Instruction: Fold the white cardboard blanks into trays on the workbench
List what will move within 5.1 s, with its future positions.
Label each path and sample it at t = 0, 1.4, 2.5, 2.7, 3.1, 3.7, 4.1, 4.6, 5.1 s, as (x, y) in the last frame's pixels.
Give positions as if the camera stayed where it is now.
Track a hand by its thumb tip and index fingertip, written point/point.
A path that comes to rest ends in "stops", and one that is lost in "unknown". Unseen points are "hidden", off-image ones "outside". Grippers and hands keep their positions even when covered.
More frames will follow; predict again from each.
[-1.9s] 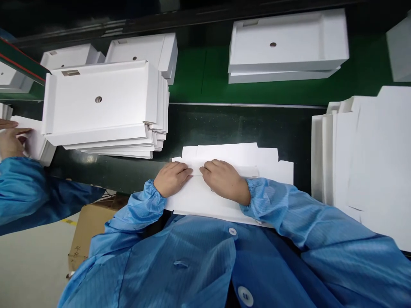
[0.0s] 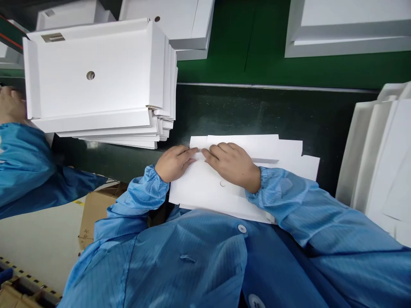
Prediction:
white cardboard tray blank: (223, 184) (220, 190) (223, 184) (223, 183) (224, 181) (225, 179) (225, 180) (222, 177) (225, 175)
left hand: (193, 159)/(198, 151) (193, 168)/(194, 165) (194, 158)/(195, 149) (195, 158)/(196, 149) (193, 154)/(198, 151) (189, 150)/(197, 148) (187, 152)/(196, 148) (184, 150)/(193, 147) (227, 153)/(228, 144)
right hand: (211, 160)/(203, 152) (206, 168)/(205, 169) (205, 160)/(202, 153) (207, 156)/(203, 151) (212, 156)/(207, 151) (255, 155)/(248, 152) (257, 158)/(250, 157) (263, 159)/(262, 153) (268, 153)/(260, 148)

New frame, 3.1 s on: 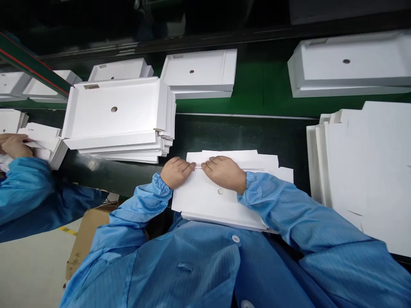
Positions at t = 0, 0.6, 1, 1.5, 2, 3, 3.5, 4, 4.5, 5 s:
white cardboard tray blank: (219, 192) (220, 190) (220, 191) (217, 189) (220, 186) (222, 190) (222, 191) (228, 187) (234, 178) (249, 176)
left hand: (191, 168)/(196, 166) (187, 165)/(194, 163) (185, 166)/(193, 163) (183, 164)/(191, 162) (219, 166)/(220, 159) (223, 167)/(227, 165) (226, 168)/(226, 167) (223, 163)/(225, 156) (194, 158)/(194, 144) (225, 139)/(221, 117)
right hand: (207, 169)/(203, 166) (244, 168)/(238, 166) (245, 170)/(240, 170) (251, 171)/(250, 167) (254, 166)/(248, 162) (255, 168)/(253, 167) (262, 169)/(262, 171) (250, 166)/(248, 165) (271, 169)/(272, 171) (268, 133)/(264, 130)

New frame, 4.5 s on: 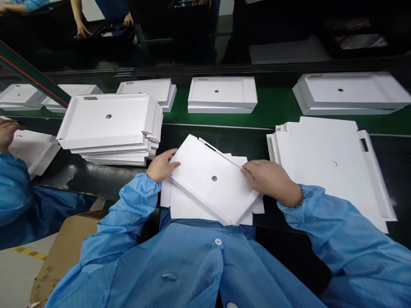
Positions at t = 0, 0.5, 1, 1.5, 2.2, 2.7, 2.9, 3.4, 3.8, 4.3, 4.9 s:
white cardboard tray blank: (214, 179) (227, 178) (215, 173) (213, 183) (213, 188) (212, 189) (212, 189) (212, 190) (212, 187) (212, 186) (207, 182)
left hand: (179, 162)/(180, 150) (205, 145)/(202, 128) (194, 142)/(199, 131) (194, 152)/(195, 148) (201, 171)/(202, 162) (204, 171)/(207, 161) (204, 164)/(209, 163) (203, 159)/(207, 151) (205, 156)/(207, 153) (205, 154)/(204, 154) (192, 149)/(193, 147)
right hand: (243, 170)/(245, 172) (238, 140)/(237, 139) (236, 141)/(238, 139) (231, 154)/(235, 150) (230, 165)/(224, 162) (222, 163)/(218, 162) (221, 162)/(219, 164) (218, 160)/(215, 151) (218, 158)/(217, 151) (220, 156)/(220, 154) (232, 140)/(227, 132)

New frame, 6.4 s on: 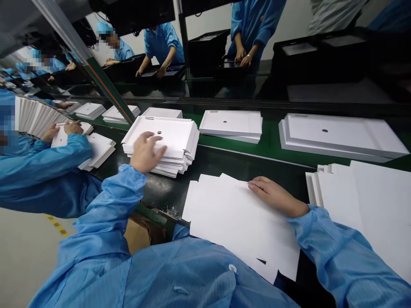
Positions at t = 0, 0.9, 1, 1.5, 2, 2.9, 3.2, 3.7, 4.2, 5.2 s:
white cardboard tray blank: (245, 224) (242, 208) (242, 206) (238, 211) (240, 214) (240, 209) (236, 210) (235, 208) (234, 216) (235, 215)
left hand: (164, 148)/(160, 139) (225, 184)/(228, 173) (221, 182)/(223, 174) (216, 189)/(215, 190) (231, 198)/(233, 193) (228, 186)/(232, 179) (228, 187)/(231, 181) (220, 185)/(224, 178) (214, 191)/(218, 191) (220, 191)/(223, 194)
right hand: (249, 186)/(246, 187) (250, 190)/(247, 180) (251, 191)/(248, 180) (252, 200)/(252, 200) (248, 200)/(244, 195) (247, 190)/(244, 185) (246, 191)/(245, 186) (250, 192)/(246, 185) (266, 207)/(263, 208) (246, 198)/(240, 200)

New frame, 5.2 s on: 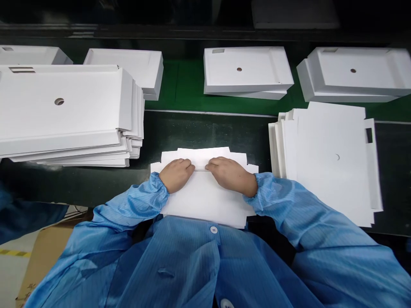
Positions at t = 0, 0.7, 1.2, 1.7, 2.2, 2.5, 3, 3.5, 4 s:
white cardboard tray blank: (204, 191) (207, 186) (210, 184) (207, 188) stops
left hand: (186, 170)/(190, 171) (186, 166)/(192, 160) (194, 168)/(200, 155) (183, 166)/(186, 158) (194, 167)/(195, 158) (193, 166)/(193, 163) (191, 167)/(198, 160) (193, 168)/(196, 162) (173, 166)/(179, 160)
right hand: (212, 169)/(207, 171) (215, 163)/(210, 157) (221, 161)/(215, 156) (220, 167)/(214, 156) (222, 167)/(215, 160) (223, 168)/(216, 160) (237, 167)/(232, 163) (235, 167)/(231, 163) (243, 164)/(240, 166)

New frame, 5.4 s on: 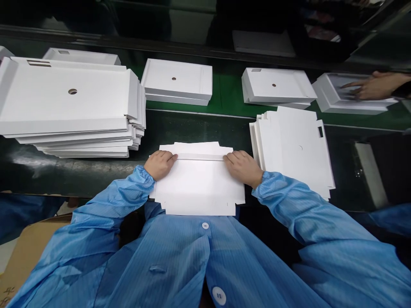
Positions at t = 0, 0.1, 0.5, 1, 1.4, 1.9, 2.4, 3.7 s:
left hand: (173, 159)/(176, 157) (173, 159)/(177, 157) (176, 160)/(175, 159) (170, 160)/(176, 158) (166, 157)/(173, 157) (169, 158)/(175, 156) (195, 158)/(196, 156) (201, 160)/(200, 160)
right hand: (229, 162)/(223, 158) (218, 164)/(214, 156) (179, 160)/(180, 161) (178, 159)/(178, 159) (176, 158)/(176, 158) (201, 157)/(199, 157) (208, 158)/(207, 159) (222, 161)/(224, 165)

